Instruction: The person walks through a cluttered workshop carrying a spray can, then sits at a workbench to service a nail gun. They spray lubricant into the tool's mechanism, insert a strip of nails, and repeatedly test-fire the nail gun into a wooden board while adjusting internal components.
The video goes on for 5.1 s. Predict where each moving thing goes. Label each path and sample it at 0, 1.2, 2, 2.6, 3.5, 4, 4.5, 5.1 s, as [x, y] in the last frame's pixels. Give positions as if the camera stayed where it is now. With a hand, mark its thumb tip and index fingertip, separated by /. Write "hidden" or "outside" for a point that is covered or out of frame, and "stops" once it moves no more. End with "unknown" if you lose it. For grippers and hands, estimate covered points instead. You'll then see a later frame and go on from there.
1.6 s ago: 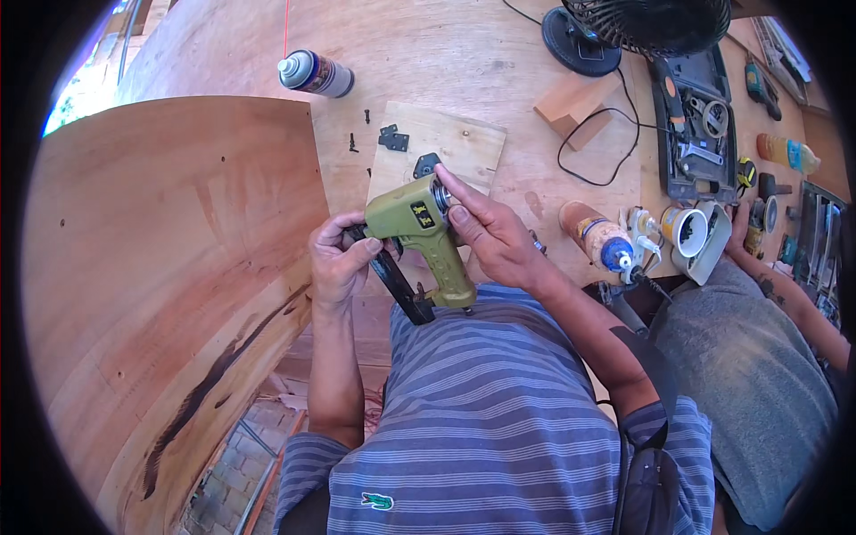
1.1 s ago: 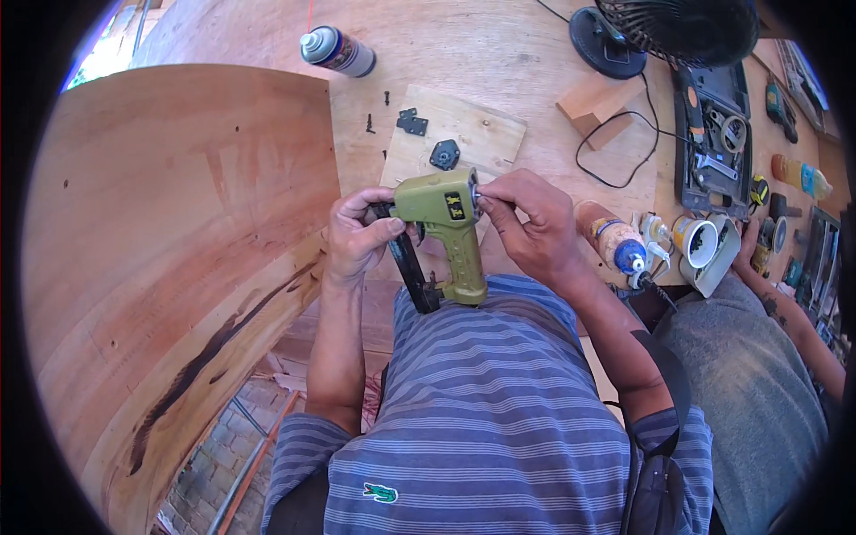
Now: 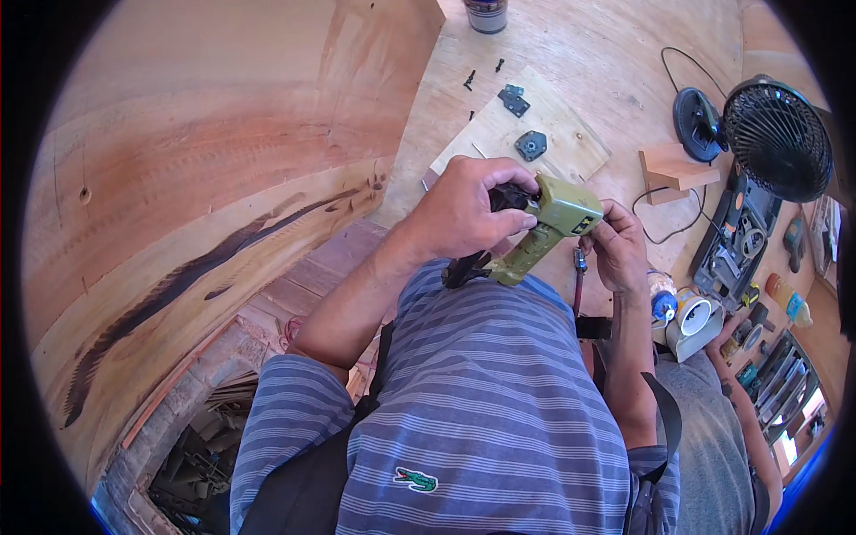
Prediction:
green pneumatic nail gun: [554, 218] [545, 209] [554, 208] [535, 194] [520, 218] [515, 223] [504, 199] [503, 183]
left hand: [526, 217]/[532, 192] [527, 215]/[527, 190] [523, 232]/[527, 187] [490, 209]/[488, 159] [461, 226]/[472, 170] [459, 227]/[473, 173] [464, 210]/[474, 157] [471, 195]/[476, 149]
right hand: [590, 218]/[587, 216] [573, 209]/[573, 193] [583, 208]/[580, 205] [584, 210]/[585, 195] [568, 245]/[567, 193] [563, 252]/[556, 199] [500, 266]/[507, 208] [499, 223]/[505, 188]

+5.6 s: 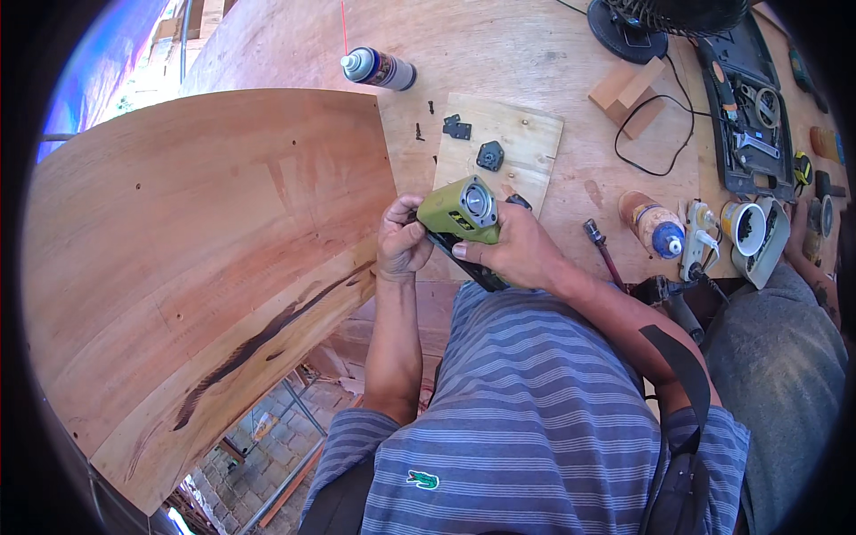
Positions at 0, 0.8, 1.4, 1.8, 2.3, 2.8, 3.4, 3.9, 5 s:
green pneumatic nail gun: [457, 218] [457, 231] [462, 233] [507, 224] [518, 220] [521, 222] [515, 237] [439, 222] [526, 200]
left hand: [418, 230]/[421, 202] [425, 241]/[426, 208] [430, 241]/[431, 210] [484, 234]/[474, 212] [501, 235]/[487, 219] [501, 239]/[490, 222] [499, 265]/[480, 233] [397, 230]/[399, 204] [496, 229]/[471, 173]
right hand: [461, 252]/[457, 222] [485, 218]/[465, 239] [495, 226]/[491, 212] [544, 208]/[537, 200] [550, 205]/[542, 195] [548, 211]/[542, 201] [544, 227]/[538, 216] [452, 266]/[439, 222] [522, 231]/[502, 192]

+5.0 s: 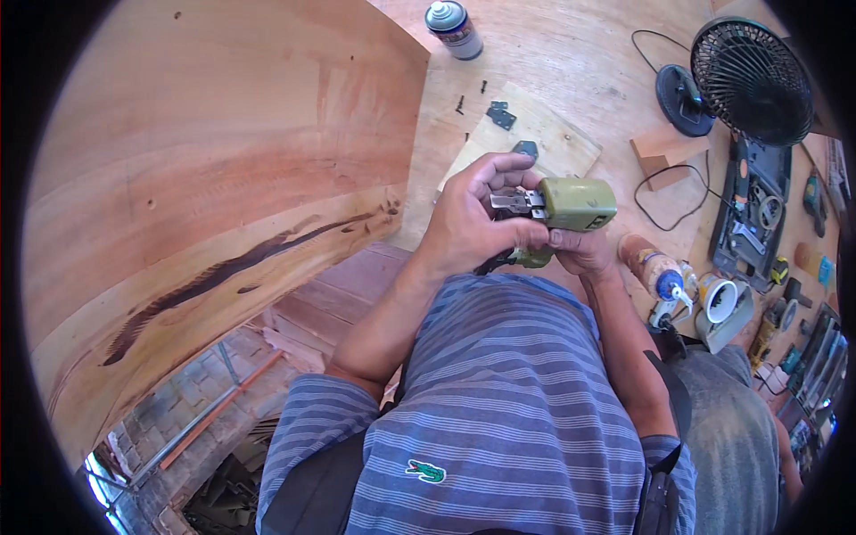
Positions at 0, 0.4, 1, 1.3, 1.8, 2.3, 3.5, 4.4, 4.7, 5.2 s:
green pneumatic nail gun: [568, 207] [590, 215] [575, 229] [578, 218] [591, 212] [583, 208] [597, 235] [609, 239] [612, 239] [616, 250]
left hand: [540, 224]/[529, 163] [549, 249]/[548, 204] [527, 240]/[529, 225] [535, 222]/[537, 205] [539, 227]/[540, 186] [537, 205]/[537, 162] [464, 179]/[460, 179] [493, 203]/[489, 208] [485, 193]/[483, 186] [457, 151]/[453, 144]
right hand: [552, 233]/[538, 192] [568, 251]/[561, 196] [554, 266]/[548, 220] [555, 251]/[554, 205] [568, 236]/[565, 204] [571, 227]/[559, 205] [573, 266]/[578, 217] [583, 272]/[586, 220] [586, 270]/[591, 217] [589, 280]/[596, 227]

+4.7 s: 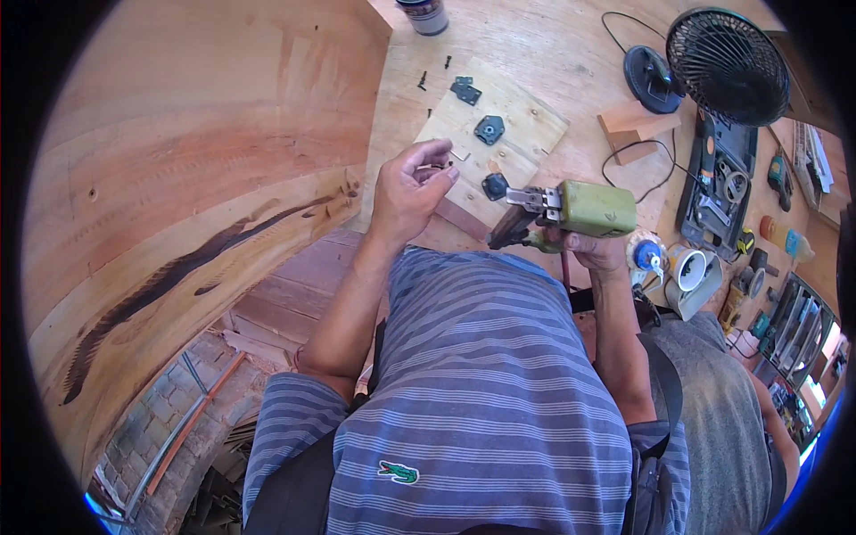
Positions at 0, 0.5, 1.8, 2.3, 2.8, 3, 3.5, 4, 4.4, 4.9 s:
green pneumatic nail gun: [586, 211] [589, 223] [565, 203] [551, 185] [547, 182] [543, 184] [536, 180] [534, 179] [539, 184] [555, 197]
left hand: [452, 168]/[449, 162] [418, 128]/[413, 121] [517, 212]/[527, 184] [505, 182]/[513, 164] [501, 182]/[510, 161] [499, 180]/[506, 163] [497, 178]/[501, 160] [496, 176]/[501, 161] [496, 183]/[500, 165] [446, 90]/[445, 79]
right hand: [561, 243]/[562, 191] [563, 253]/[566, 200] [550, 226]/[541, 195] [543, 199]/[530, 185] [537, 197]/[531, 184] [567, 178]/[530, 176] [570, 160]/[523, 166] [565, 159]/[521, 165] [574, 166]/[524, 173] [590, 181]/[539, 182]

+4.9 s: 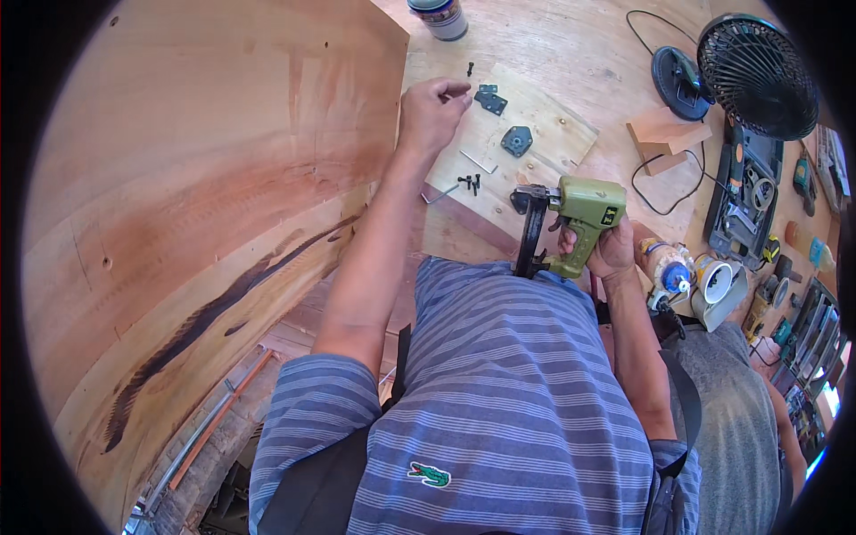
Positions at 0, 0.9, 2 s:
small black metal plate: [488, 88] [489, 85] [464, 161]
left hand: [470, 100]/[468, 88] [481, 84]/[480, 76] [461, 160]/[468, 154]

